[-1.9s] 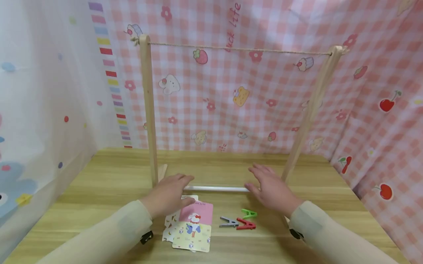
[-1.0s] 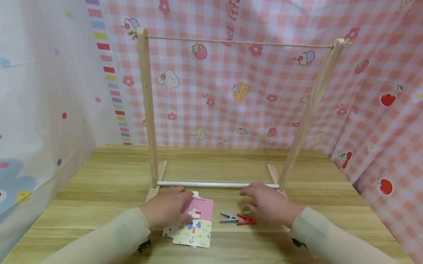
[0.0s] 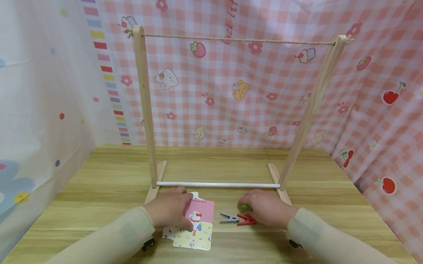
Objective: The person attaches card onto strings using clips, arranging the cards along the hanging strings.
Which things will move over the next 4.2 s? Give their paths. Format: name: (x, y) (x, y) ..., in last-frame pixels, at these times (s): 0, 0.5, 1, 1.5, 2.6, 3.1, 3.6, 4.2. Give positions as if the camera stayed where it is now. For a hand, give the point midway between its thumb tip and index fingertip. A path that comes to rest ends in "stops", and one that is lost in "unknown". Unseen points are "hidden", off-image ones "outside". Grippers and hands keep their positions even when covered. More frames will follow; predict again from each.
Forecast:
pink and yellow rabbit card: (196, 224) (196, 224) (196, 220) (197, 214) (200, 187) (198, 174) (196, 165) (196, 158)
green clothespin: (245, 208) (244, 207) (247, 199) (245, 192) (237, 177) (234, 172) (231, 164) (229, 156)
left hand: (194, 209) (194, 207) (194, 201) (194, 193) (194, 176) (191, 167) (189, 160) (188, 153)
right hand: (241, 208) (241, 205) (241, 197) (241, 189) (238, 175) (236, 169) (234, 163) (232, 156)

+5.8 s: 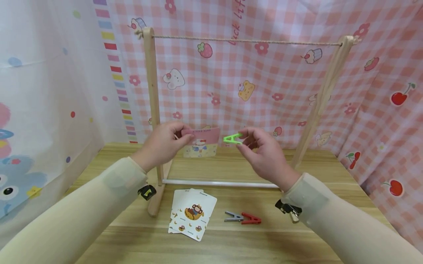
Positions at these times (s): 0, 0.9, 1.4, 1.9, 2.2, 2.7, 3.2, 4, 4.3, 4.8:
pink and yellow rabbit card: (202, 142) (201, 131) (202, 127) (201, 123) (201, 120) (201, 115) (203, 107) (202, 95) (201, 89) (201, 83)
green clothespin: (232, 139) (233, 127) (233, 123) (233, 118) (232, 114) (232, 107) (229, 98) (229, 80) (228, 72) (229, 64)
left hand: (194, 138) (193, 127) (193, 122) (194, 118) (193, 115) (193, 108) (193, 102) (193, 88) (192, 82) (192, 75)
right hand: (236, 140) (237, 130) (237, 125) (237, 121) (237, 116) (237, 110) (233, 101) (233, 83) (234, 76) (234, 68)

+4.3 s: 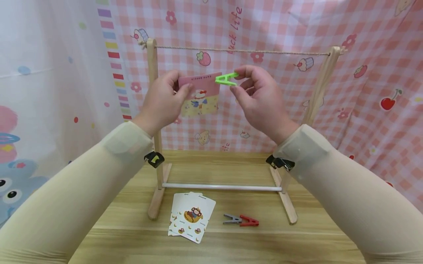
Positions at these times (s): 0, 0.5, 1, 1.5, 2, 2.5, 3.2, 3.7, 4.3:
pink and yellow rabbit card: (200, 95) (200, 89) (200, 85) (200, 82) (200, 78) (199, 78) (200, 80) (200, 81) (202, 83)
green clothespin: (225, 79) (226, 72) (226, 60) (225, 52) (219, 46) (214, 48) (211, 54) (210, 57) (209, 60)
left hand: (192, 88) (191, 82) (190, 78) (191, 74) (192, 69) (192, 69) (193, 69) (195, 71) (195, 72)
right hand: (231, 83) (231, 75) (231, 65) (229, 56) (224, 50) (215, 51) (213, 55) (210, 57) (210, 59)

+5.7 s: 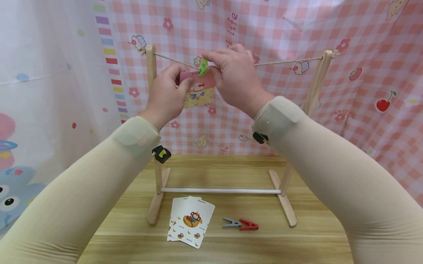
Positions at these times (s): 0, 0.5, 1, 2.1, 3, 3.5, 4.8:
green clothespin: (204, 67) (204, 68) (204, 59) (202, 53) stops
left hand: (193, 80) (192, 80) (191, 80) (188, 76) (188, 87) (193, 123) (201, 194)
right hand: (203, 65) (204, 64) (205, 62) (219, 63) (234, 103) (237, 131) (230, 186)

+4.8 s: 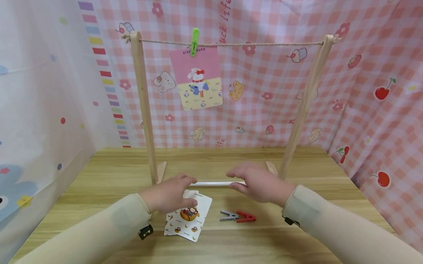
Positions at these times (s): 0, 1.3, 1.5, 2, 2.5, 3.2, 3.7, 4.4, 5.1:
red clothespin: (246, 217) (246, 217) (246, 217) (246, 217) (246, 217) (246, 217) (239, 211) stops
left hand: (197, 189) (193, 205) (193, 206) (192, 207) (191, 207) (189, 206) stops
right hand: (227, 179) (229, 205) (229, 207) (230, 210) stops

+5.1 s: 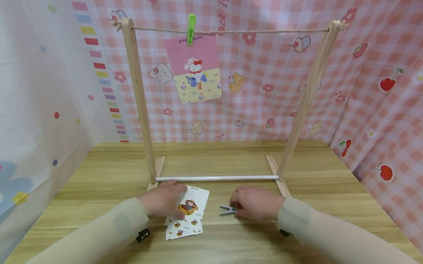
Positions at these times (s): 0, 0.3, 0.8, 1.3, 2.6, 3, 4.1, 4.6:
red clothespin: (238, 206) (238, 205) (237, 203) (239, 194) (235, 193) (234, 194) (232, 194) (230, 192)
white monkey card: (188, 210) (188, 210) (188, 211) (188, 210) (188, 218) stops
right hand: (232, 208) (232, 207) (231, 202) (231, 193) stops

